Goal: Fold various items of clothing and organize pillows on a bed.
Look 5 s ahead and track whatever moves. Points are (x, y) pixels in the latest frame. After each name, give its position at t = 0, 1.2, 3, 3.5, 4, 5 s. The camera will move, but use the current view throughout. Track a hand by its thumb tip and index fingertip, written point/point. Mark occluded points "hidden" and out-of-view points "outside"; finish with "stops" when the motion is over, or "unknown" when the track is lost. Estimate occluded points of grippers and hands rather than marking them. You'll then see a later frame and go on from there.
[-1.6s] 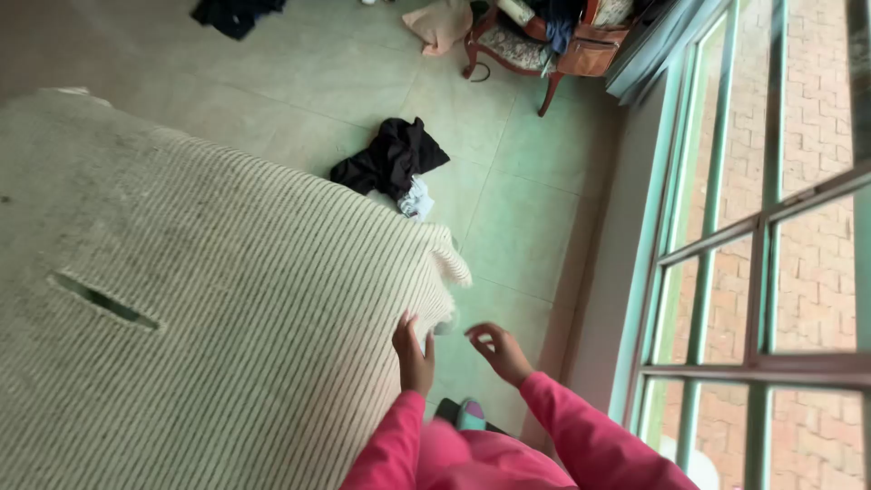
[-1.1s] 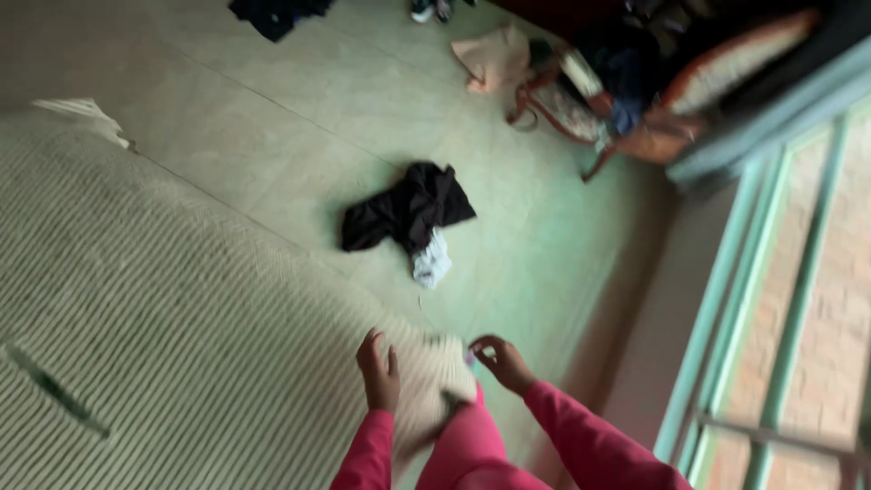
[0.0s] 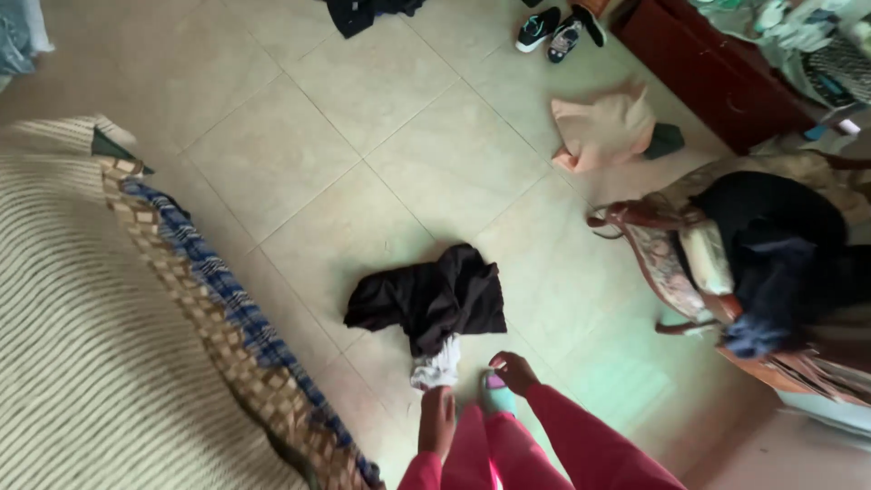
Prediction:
black fleece poncho: (430, 298) (439, 334) outside outside (616, 328) (522, 399)
left hand: (451, 398)/(448, 388) (469, 378)/(450, 361) unknown
right hand: (495, 370)/(491, 365) (452, 369)/(445, 363) unknown

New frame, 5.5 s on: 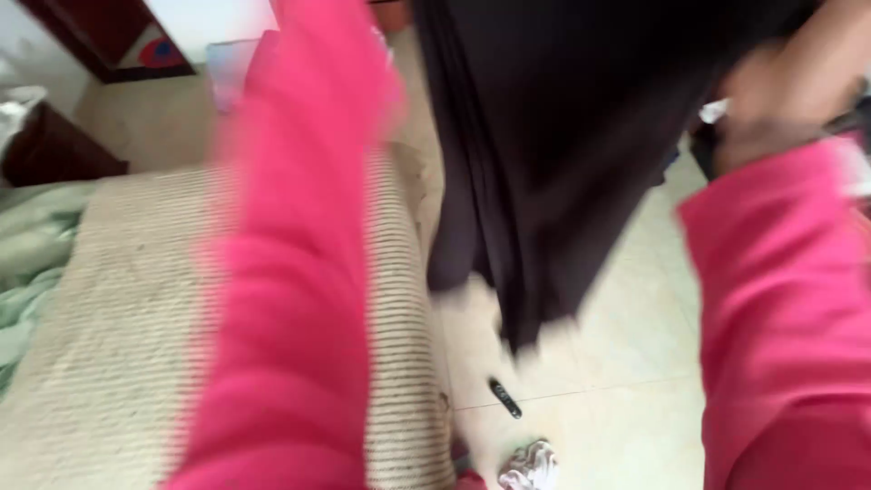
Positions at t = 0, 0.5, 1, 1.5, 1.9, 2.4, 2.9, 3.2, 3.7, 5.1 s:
black fleece poncho: (551, 136) (138, 105) (297, 319) (286, 312) (309, 304) (297, 324) (348, 343) (345, 363) (214, 406) (223, 375)
left hand: (460, 42)/(460, 46) outside outside (346, 483)/(310, 461) outside outside outside outside/(197, 469) outside outside
right hand: (759, 22)/outside (388, 171)/(395, 149) (341, 427)/(333, 423) (341, 447)/(329, 440) (343, 464)/(332, 449) outside outside outside outside outside

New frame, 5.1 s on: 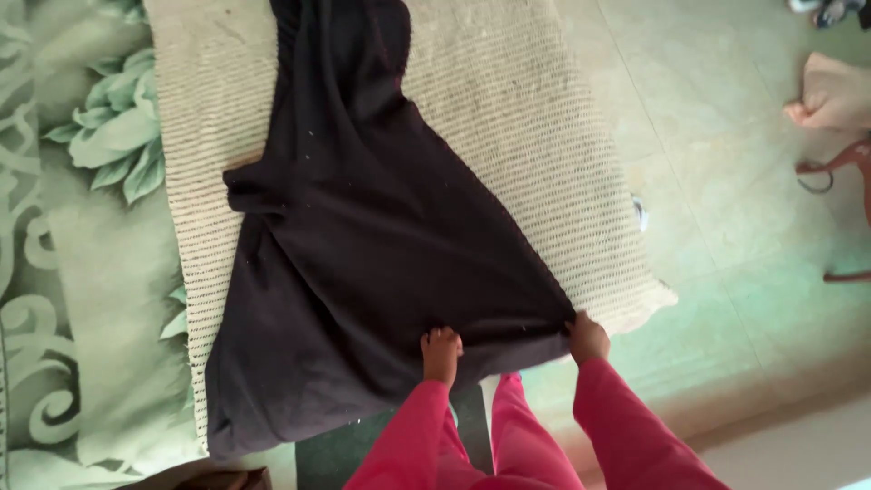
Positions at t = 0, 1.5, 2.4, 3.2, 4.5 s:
black fleece poncho: (367, 252) (315, 173) stops
left hand: (456, 346)/(456, 344) (634, 328)/(635, 328) (842, 92)/(842, 97) outside outside
right hand: (567, 320)/(579, 320) (712, 371)/(710, 354) outside outside outside

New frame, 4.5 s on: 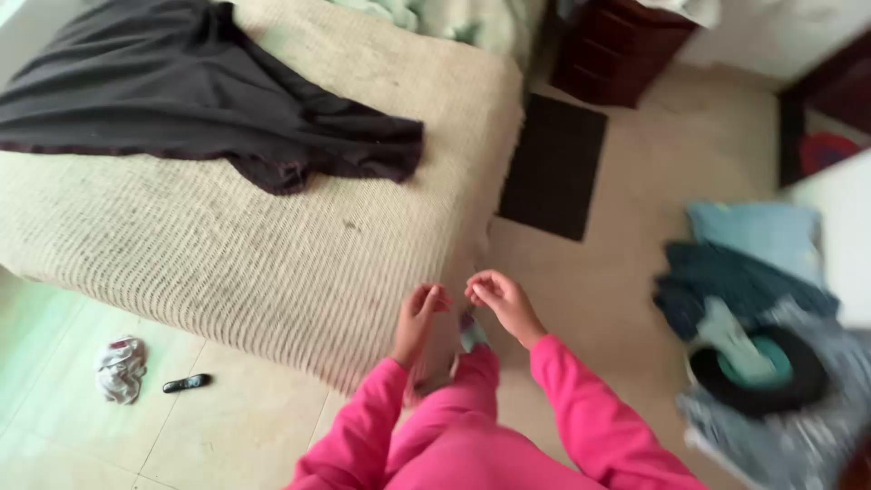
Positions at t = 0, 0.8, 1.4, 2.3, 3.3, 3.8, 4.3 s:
black fleece poncho: (177, 95) (177, 95) (265, 58) (274, 47) (301, 106) (373, 52) (376, 137)
left hand: (437, 291)/(446, 292) (455, 191)/(448, 200) (423, 178)/(411, 183) (446, 192)/(421, 193) (414, 254)/(390, 248) (450, 270)/(438, 280) unknown
right hand: (480, 290)/(473, 289) (502, 142)/(499, 145) (419, 161)/(416, 171) (430, 160)/(420, 171) (390, 39)/(380, 54) outside (532, 81)/(539, 81)

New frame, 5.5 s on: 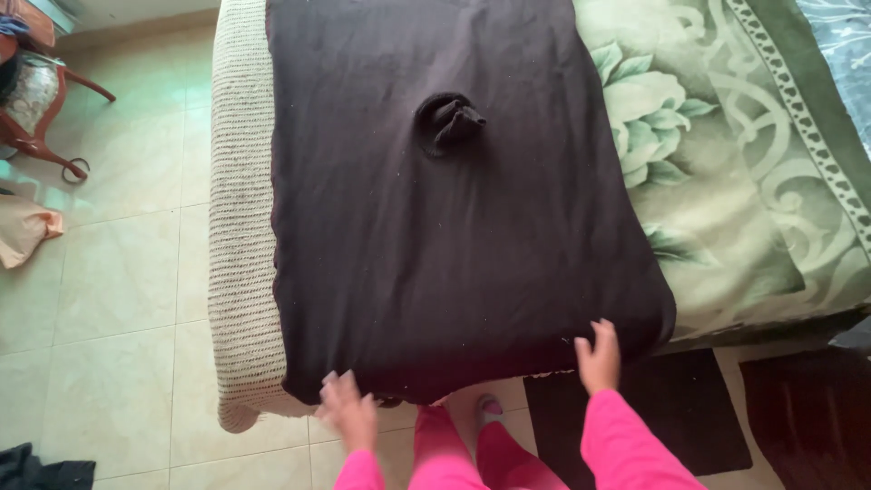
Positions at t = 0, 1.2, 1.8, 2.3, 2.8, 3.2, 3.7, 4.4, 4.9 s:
left hand: (369, 396)/(344, 375) outside outside outside outside outside outside outside outside
right hand: (581, 340)/(596, 325) outside outside outside outside outside outside outside outside

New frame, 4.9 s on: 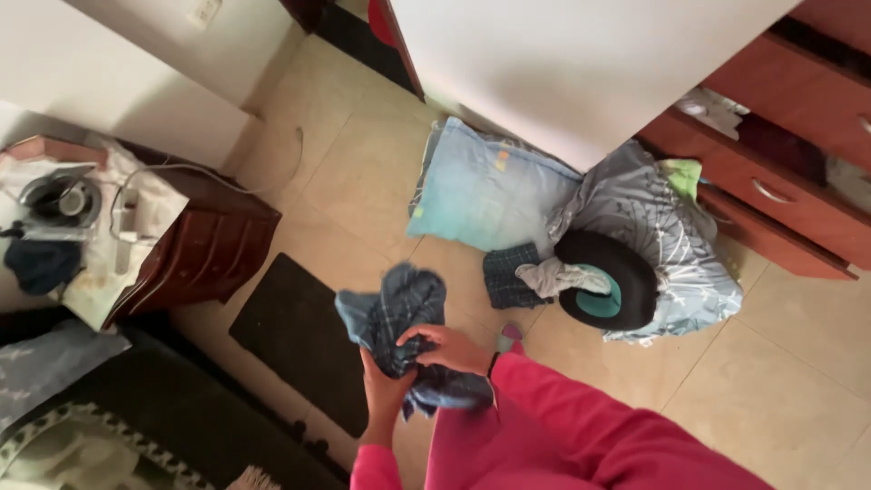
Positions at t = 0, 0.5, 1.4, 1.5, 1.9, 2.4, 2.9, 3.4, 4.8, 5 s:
larger blue plaid garment: (401, 333) (433, 275) (455, 223) (448, 230) (391, 257) (237, 319) outside outside outside outside
smaller blue plaid cloth: (513, 276) (513, 276) (512, 243) (510, 247) (469, 224) (297, 220) outside outside outside outside
left hand: (422, 366)/(381, 337) (445, 304)/(414, 283) (455, 263)/(439, 243) (451, 266)/(431, 246) (409, 293)/(371, 287) (258, 325)/(216, 352) outside outside outside outside
right hand: (422, 360)/(403, 339) (482, 296)/(485, 282) (510, 243)/(510, 247) (515, 241)/(514, 245) (490, 203)/(484, 210) (276, 173)/(270, 184) outside outside outside outside

